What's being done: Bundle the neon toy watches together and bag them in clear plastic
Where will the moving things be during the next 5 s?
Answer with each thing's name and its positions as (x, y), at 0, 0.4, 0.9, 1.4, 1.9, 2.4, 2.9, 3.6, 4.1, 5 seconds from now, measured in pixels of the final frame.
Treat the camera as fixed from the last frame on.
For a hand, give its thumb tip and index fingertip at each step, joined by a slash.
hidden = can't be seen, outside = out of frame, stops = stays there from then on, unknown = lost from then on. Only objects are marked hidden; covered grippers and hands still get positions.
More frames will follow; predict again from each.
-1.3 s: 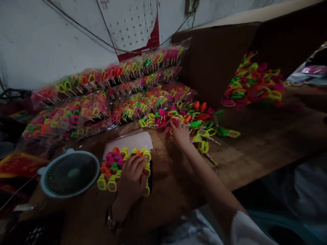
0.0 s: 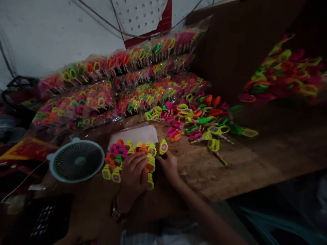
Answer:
black rack filled with neon toy watches: (129, 164) (127, 164) (121, 165) (123, 169) (126, 169) (126, 164) (127, 167) (128, 168) (128, 167) (124, 162)
yellow toy watch: (163, 147) (161, 145) (155, 147) stops
pink toy watch: (173, 132) (173, 132) (173, 132) (172, 132) (170, 153) (155, 163) stops
pink toy watch: hidden hidden hidden hidden (180, 123) (180, 123) (180, 123) (181, 124) (172, 152) (148, 173)
left hand: (142, 168)/(149, 159) (142, 218)/(149, 218) (151, 167)/(158, 154) (154, 151)/(161, 149) (148, 157)/(156, 149) (145, 167)/(150, 153) (151, 162)/(153, 145) (142, 160)/(146, 152) (148, 160)/(153, 154) (137, 167)/(143, 160)
right hand: (158, 154)/(157, 153) (160, 154)/(160, 153) (156, 160)/(150, 158) (181, 131)/(176, 129) (159, 163)/(159, 160) (154, 170)/(148, 166) (161, 167)/(155, 159) (187, 128)/(184, 127) (163, 165)/(161, 160) (148, 177)/(143, 176)

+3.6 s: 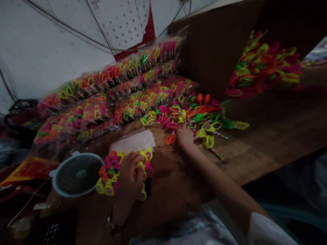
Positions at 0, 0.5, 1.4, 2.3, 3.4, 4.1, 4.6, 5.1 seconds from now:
black rack filled with neon toy watches: (123, 174) (124, 174) (118, 169) (96, 228) outside stops
pink toy watch: (172, 127) (162, 154) (145, 177) hidden hidden hidden hidden hidden
clear plastic bag: hidden hidden (130, 142) (123, 152) (118, 177) (76, 171) (91, 171) (96, 140)
left hand: (139, 165)/(142, 157) (144, 164)/(149, 158) (134, 173)/(139, 166) (143, 210)/(148, 197) unknown
right hand: (180, 129)/(178, 128) (159, 168)/(159, 163) (148, 182)/(143, 182) (136, 153)/(130, 147) (141, 142)/(143, 137) (122, 166)/(124, 153) (124, 145)/(126, 133) (149, 143)/(153, 127)

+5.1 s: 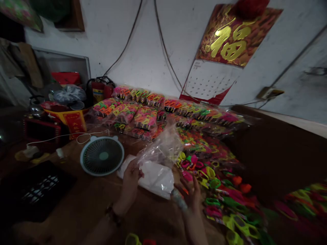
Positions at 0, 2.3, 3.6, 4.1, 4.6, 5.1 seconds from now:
black rack filled with neon toy watches: (142, 241) outside hidden hidden hidden (187, 133)
clear plastic bag: (159, 150) (156, 235) hidden hidden hidden (195, 118)
left hand: (141, 163)/(140, 160) outside/(123, 236) unknown
right hand: (184, 185)/(192, 172) outside unknown

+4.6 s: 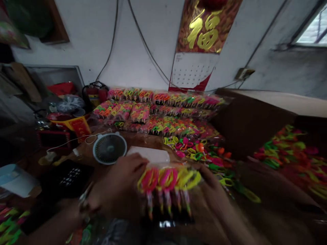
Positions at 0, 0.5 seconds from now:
black rack filled with neon toy watches: (169, 194) (171, 120)
clear plastic bag: (169, 187) (172, 111)
left hand: (148, 157)/(150, 156) (163, 68)/(163, 70)
right hand: (191, 175)/(191, 174) (193, 71)/(194, 71)

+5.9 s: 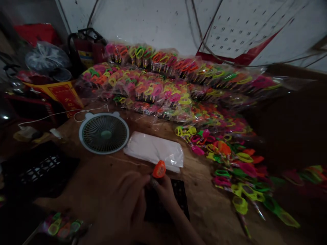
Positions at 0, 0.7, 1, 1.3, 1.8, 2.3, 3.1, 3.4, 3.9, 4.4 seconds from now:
orange toy watch: (159, 169) (150, 170) stops
yellow toy watch: hidden (191, 130) (199, 147) (205, 149) (182, 164) (156, 192) (151, 187) stops
pink toy watch: hidden hidden hidden hidden (211, 187) (211, 187) (211, 177) (211, 188) (169, 200) (150, 210)
right hand: (149, 178)/(149, 178) (183, 137)/(184, 128) (191, 155)/(188, 149) (188, 151)/(186, 147) (171, 171)/(170, 168) (148, 198)/(148, 194) (195, 180)/(198, 178) (213, 201)/(215, 195) (156, 211)/(158, 208) (143, 211)/(141, 212)

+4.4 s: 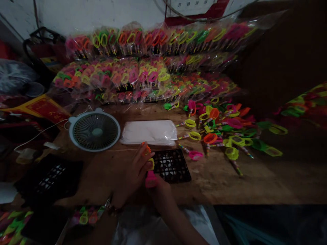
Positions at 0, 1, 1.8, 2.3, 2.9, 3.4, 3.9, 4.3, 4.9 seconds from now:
pink toy watch: (196, 155) (206, 143) (166, 143) (157, 145) stops
green toy watch: (168, 106) (168, 106) (168, 106) (168, 106) (170, 104) (171, 125) (171, 156) (164, 162) (153, 158)
left hand: (148, 163)/(153, 154) (147, 155)/(144, 140) (154, 142)/(152, 136) (154, 143)/(152, 135) (155, 143)/(155, 139) (154, 142)/(152, 139) unknown
right hand: (148, 182)/(147, 184) (201, 156)/(202, 151) (156, 149)/(156, 146) (153, 151)/(152, 148) (175, 108)/(171, 104) unknown

